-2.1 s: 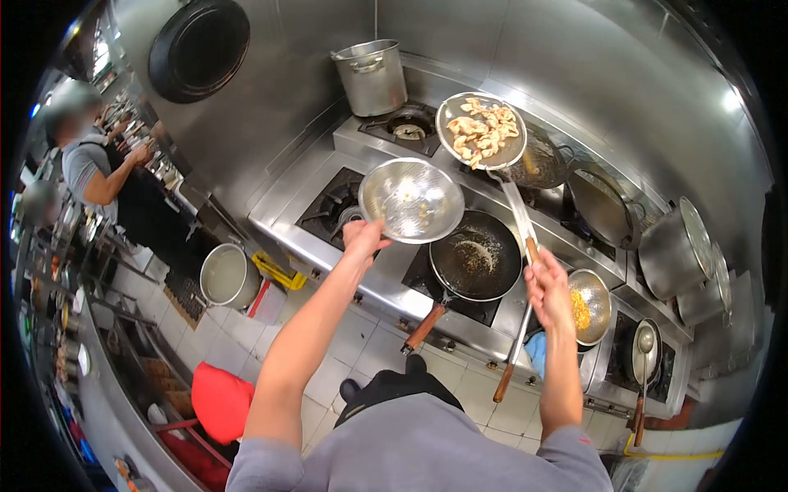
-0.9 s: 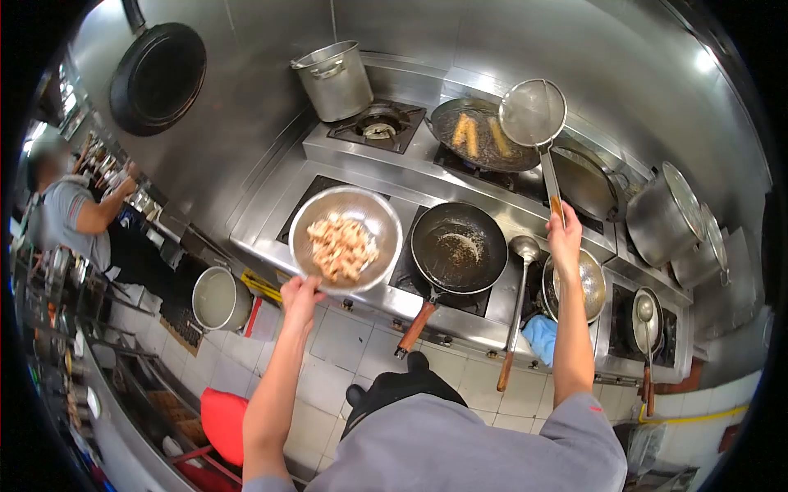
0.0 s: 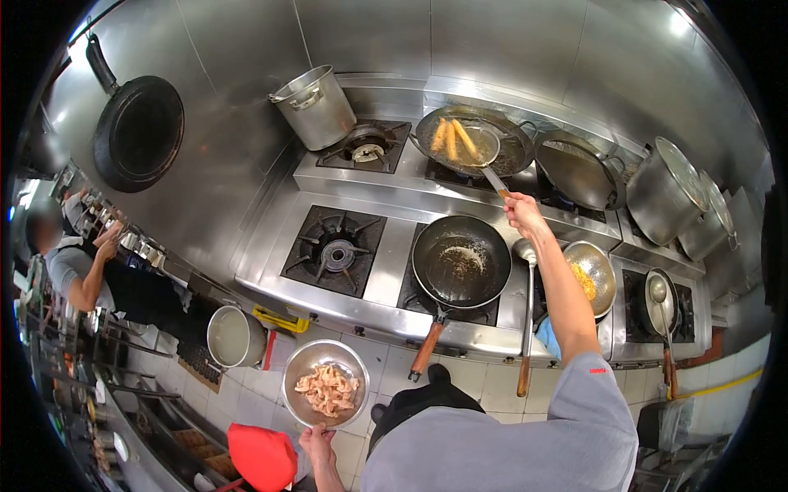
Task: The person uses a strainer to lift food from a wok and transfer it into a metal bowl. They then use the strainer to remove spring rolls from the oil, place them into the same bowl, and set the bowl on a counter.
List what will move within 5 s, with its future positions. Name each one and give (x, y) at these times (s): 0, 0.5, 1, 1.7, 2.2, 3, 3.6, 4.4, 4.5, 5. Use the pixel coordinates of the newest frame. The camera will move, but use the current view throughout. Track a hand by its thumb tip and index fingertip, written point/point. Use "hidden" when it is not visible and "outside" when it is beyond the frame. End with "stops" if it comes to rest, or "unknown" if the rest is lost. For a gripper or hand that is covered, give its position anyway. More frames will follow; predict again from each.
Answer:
wire mesh strainer with wooden handle: (470, 143) (456, 144) (469, 141) (485, 129) (492, 124) (495, 132) (497, 117) (492, 104) (501, 106) (475, 137)
stainless steel mixing bowl: (325, 384) (330, 381) (328, 377) (329, 321) (359, 244) (400, 193) (429, 168) (434, 167) (425, 168) (307, 292)
pile of fried meat pieces: (327, 390) (332, 385) (328, 381) (330, 329) (361, 250) (400, 202) (425, 175) (433, 181) (425, 183) (307, 312)
three golden spring rolls: (452, 139) (453, 138) (459, 135) (488, 123) (506, 118) (518, 124) (527, 105) (439, 152) (430, 153) (297, 279)
left hand: (322, 421)/(320, 420) (323, 418)/(323, 416) (318, 414)/(319, 412) (313, 364)/(315, 361) (336, 284)/(336, 281) (378, 220)/(379, 221) (406, 185)/(402, 190) (410, 186)/(409, 189) (401, 189)/(400, 194) (288, 340)/(290, 345)
right hand: (507, 196)/(504, 196) (494, 193)/(492, 191) (514, 206)/(510, 201) (533, 195)/(528, 190) (546, 185)/(540, 180) (552, 194)/(545, 188) (568, 203)/(561, 193) (556, 227)/(556, 209) (557, 218)/(556, 203) (535, 214)/(525, 190)

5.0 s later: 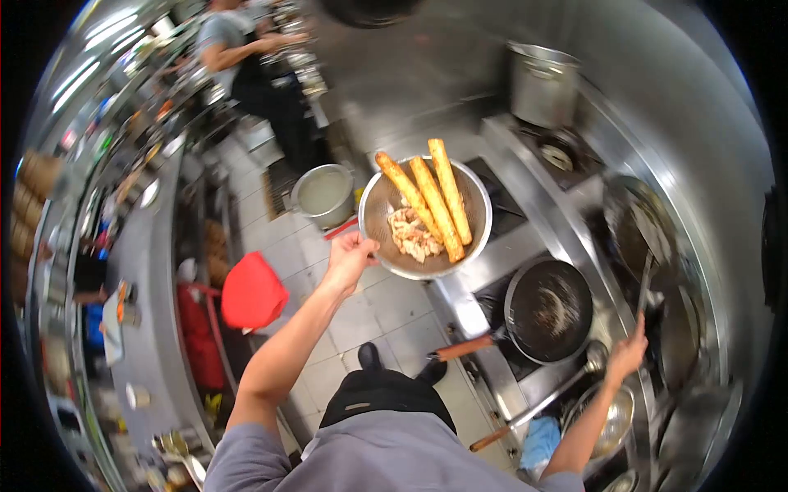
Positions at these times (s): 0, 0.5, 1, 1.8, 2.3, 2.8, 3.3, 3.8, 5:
wire mesh strainer with wooden handle: (650, 231) hidden hidden hidden hidden hidden (642, 264) (642, 264) (651, 236)
stainless steel mixing bowl: (425, 218) (194, 326) (157, 367) (130, 358) (126, 358) (126, 358) (126, 358) hidden hidden
pile of fried meat pieces: (414, 234) (183, 343) (151, 378) (127, 363) (123, 362) (123, 362) hidden hidden hidden
three golden spring rolls: (431, 202) (178, 319) (145, 369) (124, 360) (120, 361) (120, 361) (120, 361) hidden hidden
left hand: (376, 240)/(374, 245) (182, 364)/(182, 368) (156, 388)/(158, 391) (129, 368)/(130, 369) (157, 345)/(160, 342) (270, 405)/(276, 419) (291, 379)/(286, 382) (290, 379)/(287, 378) (333, 390)/(333, 393)
right hand: (632, 338)/(644, 312) (562, 282)/(601, 277) (294, 288)/(285, 268) (359, 362)/(362, 362) (324, 359)/(336, 358) (317, 377)/(335, 384) (384, 397)/(388, 407) (372, 437)/(380, 438) (630, 320)/(646, 314)

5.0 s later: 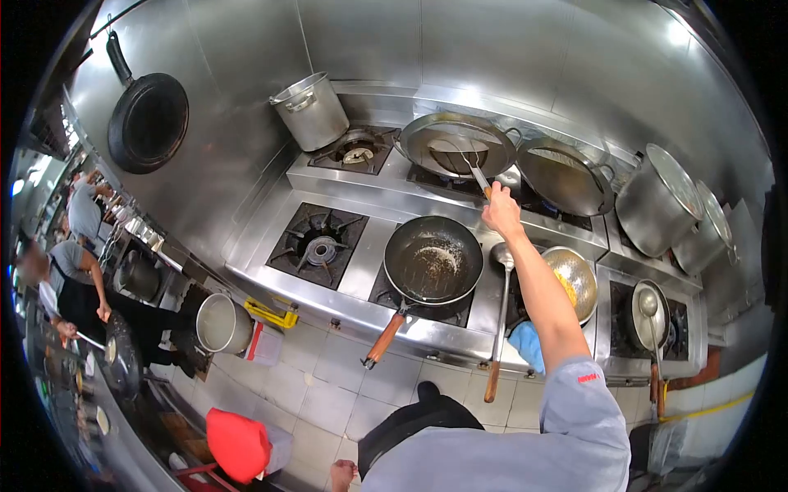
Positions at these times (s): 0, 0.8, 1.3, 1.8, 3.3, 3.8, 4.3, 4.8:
wire mesh strainer with wooden handle: (456, 141) (502, 126) (458, 139) (442, 145) (442, 150) (446, 148) (507, 122) (473, 138)
left hand: (350, 460)/(353, 462) (353, 456)/(355, 456) (364, 476)/(364, 478) (352, 459)/(353, 459) (348, 465)/(349, 464) (344, 460)/(345, 462) (347, 459)/(350, 460) (349, 467)/(351, 466)
right hand: (489, 205)/(497, 189) (530, 177)/(533, 177) (497, 180)/(495, 183) (492, 191)/(490, 195) (483, 192)/(482, 196) (492, 204)/(491, 208) (531, 189)/(535, 179) (494, 187)/(494, 181)

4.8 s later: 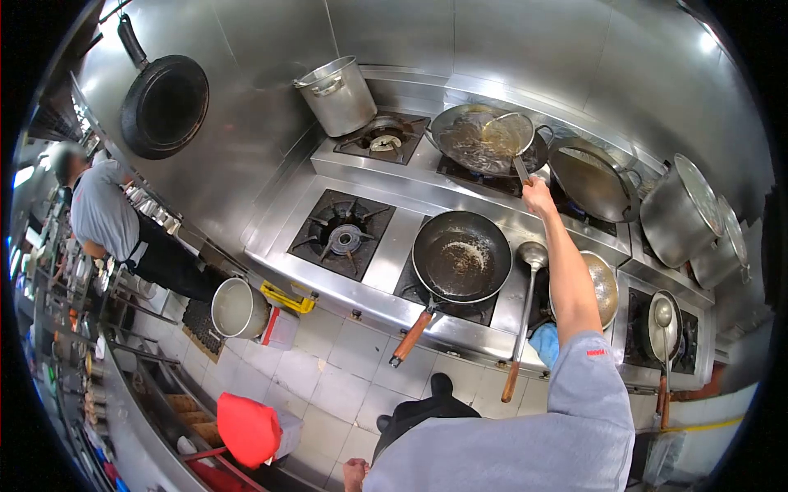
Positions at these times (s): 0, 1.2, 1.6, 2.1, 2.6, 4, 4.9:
wire mesh strainer with wooden handle: (507, 134) (525, 108) (526, 140) (502, 153) (488, 151) (539, 120) (480, 136)
right hand: (528, 187)/(527, 180) (555, 183)/(559, 168) (558, 191)/(557, 181) (549, 202)/(546, 194) (540, 205)/(536, 198) (559, 182)/(564, 170) (509, 189)/(509, 180)

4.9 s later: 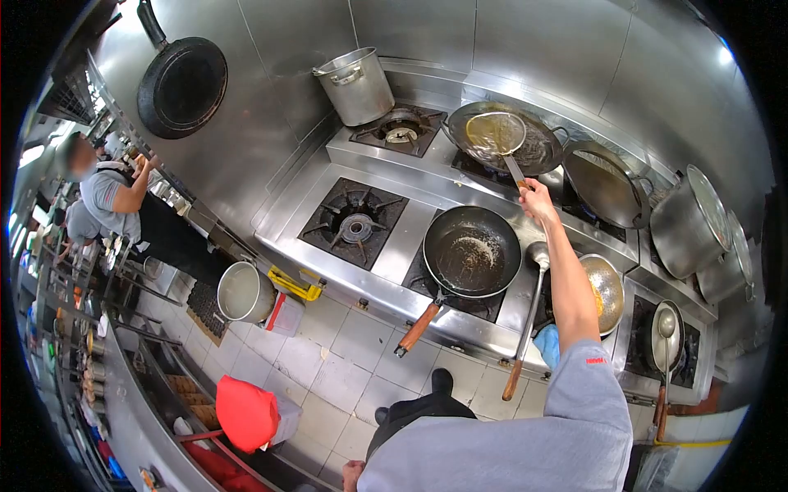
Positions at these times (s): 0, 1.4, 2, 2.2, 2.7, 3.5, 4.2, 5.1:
wire mesh strainer with wooden handle: (496, 133) (536, 145) (503, 145) (499, 142) (497, 136) (535, 129) (493, 133) (534, 48)
left hand: (361, 461)/(362, 462) (363, 450)/(363, 450) (356, 447)/(358, 447) (358, 451)/(359, 450) (355, 449)/(356, 450) (361, 451)/(363, 451) (364, 455)/(367, 454) (359, 439)/(363, 439)
right hand: (523, 187)/(523, 178) (565, 197)/(567, 185) (542, 202)/(540, 193) (535, 201)/(534, 192) (538, 205)/(538, 192) (553, 183)/(554, 173) (522, 185)/(523, 176) (577, 125)/(576, 116)

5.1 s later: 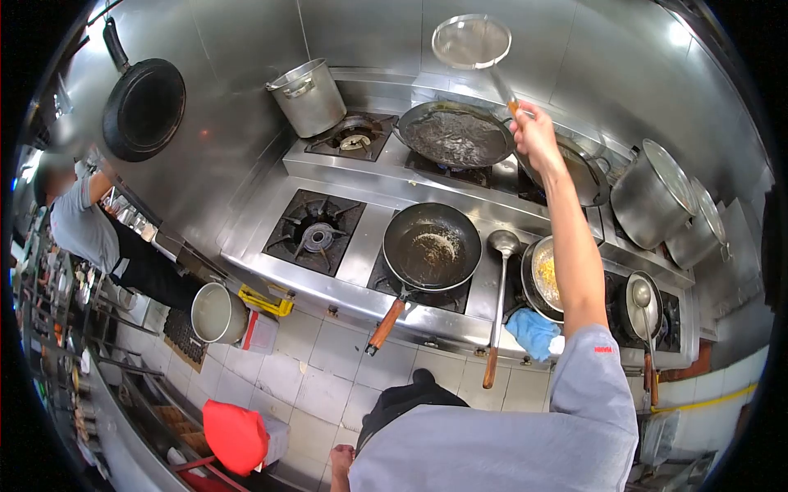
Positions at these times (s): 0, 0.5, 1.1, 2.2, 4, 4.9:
wire mesh strainer with wooden handle: (472, 42) (471, 106) (470, 127) (561, 272) (563, 253) hidden
left hand: (348, 446)/(352, 446) (348, 448)/(349, 446) (347, 470)/(348, 469) (338, 450)/(340, 450) outside outside
right hand: (519, 109)/(518, 102) (513, 152)/(509, 156) (497, 189)/(489, 190) (559, 388)/(570, 376) (482, 459)/(483, 461) (336, 467)/(334, 463)

